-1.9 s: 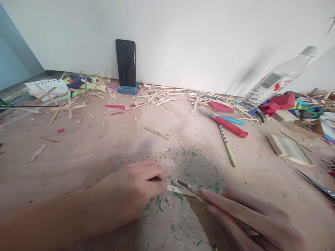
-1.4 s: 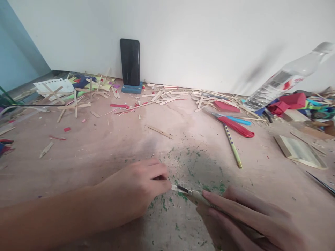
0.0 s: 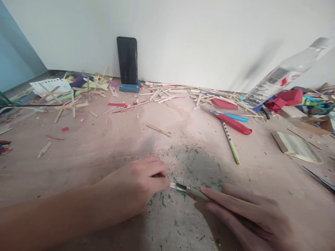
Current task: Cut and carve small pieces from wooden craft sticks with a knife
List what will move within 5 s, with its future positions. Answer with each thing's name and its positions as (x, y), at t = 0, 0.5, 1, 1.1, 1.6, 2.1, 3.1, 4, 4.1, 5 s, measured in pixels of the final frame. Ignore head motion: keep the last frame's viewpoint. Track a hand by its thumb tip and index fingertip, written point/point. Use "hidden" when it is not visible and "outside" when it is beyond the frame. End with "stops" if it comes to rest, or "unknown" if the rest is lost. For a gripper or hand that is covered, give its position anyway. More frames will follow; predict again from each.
left hand: (153, 177)/(164, 193) (158, 177)/(164, 191) (157, 177)/(164, 191) (157, 177)/(164, 191) (158, 178)/(165, 190) (159, 176)/(164, 192) (161, 177)/(165, 192) (162, 177)/(164, 192) (162, 177)/(165, 192) (158, 181)/(168, 191)
right hand: (210, 198)/(193, 195) (207, 196)/(193, 195) (206, 198)/(191, 192) (206, 198)/(191, 192) (206, 199)/(191, 194) (204, 198)/(189, 191) (203, 198)/(189, 189) (205, 198)/(192, 193) (205, 197)/(191, 188) (205, 203)/(187, 193)

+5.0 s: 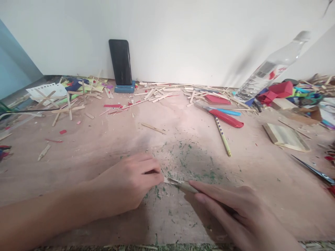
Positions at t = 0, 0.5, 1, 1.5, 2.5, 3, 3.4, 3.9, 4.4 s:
wooden craft stick: (175, 183) (175, 181) (176, 184) (169, 189) stops
left hand: (153, 175)/(163, 184) (151, 174)/(163, 184) (151, 167)/(162, 180) (159, 176)/(166, 173) (172, 211)/(173, 173) (171, 210)/(173, 172) (172, 211)/(173, 172) (172, 211)/(174, 172) (176, 216)/(170, 173)
right hand: (196, 192)/(181, 184) (199, 195)/(180, 186) (203, 186)/(205, 204) (196, 188)/(191, 190) (193, 190)/(183, 189) (197, 192)/(187, 191) (191, 191)/(186, 200) (193, 193)/(186, 198) (195, 191)/(188, 196)

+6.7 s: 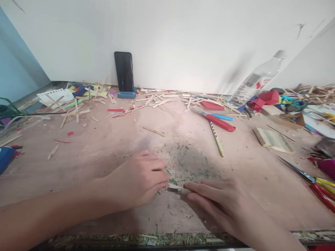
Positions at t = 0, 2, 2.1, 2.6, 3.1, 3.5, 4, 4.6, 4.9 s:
craft knife with pale green handle: (186, 192) hidden (185, 185) (183, 187) stops
left hand: (170, 179)/(164, 185) (161, 175)/(156, 191) (160, 176)/(158, 190) stops

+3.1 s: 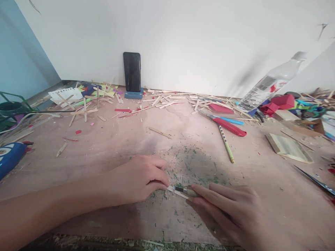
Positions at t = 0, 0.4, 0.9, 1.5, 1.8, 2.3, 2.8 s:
right hand: (196, 200)/(189, 191) (195, 198)/(188, 194) (194, 199)/(192, 200) (193, 200)/(185, 193) (194, 200)/(189, 197) (194, 199)/(191, 201) (196, 200)/(191, 201)

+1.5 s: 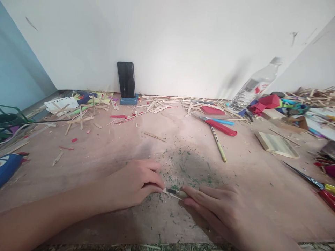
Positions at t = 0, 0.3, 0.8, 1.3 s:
right hand: (188, 200)/(180, 194) (188, 200)/(184, 198) (188, 199)/(186, 202) (190, 200)/(186, 202)

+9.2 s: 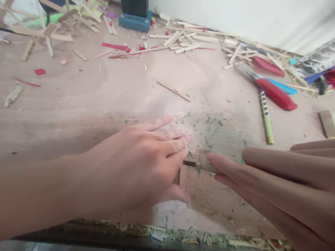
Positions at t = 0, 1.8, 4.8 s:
wooden craft stick: (183, 174) (195, 185) (184, 179)
left hand: (194, 196)/(182, 157) (191, 213)/(174, 216) (192, 207)/(174, 175)

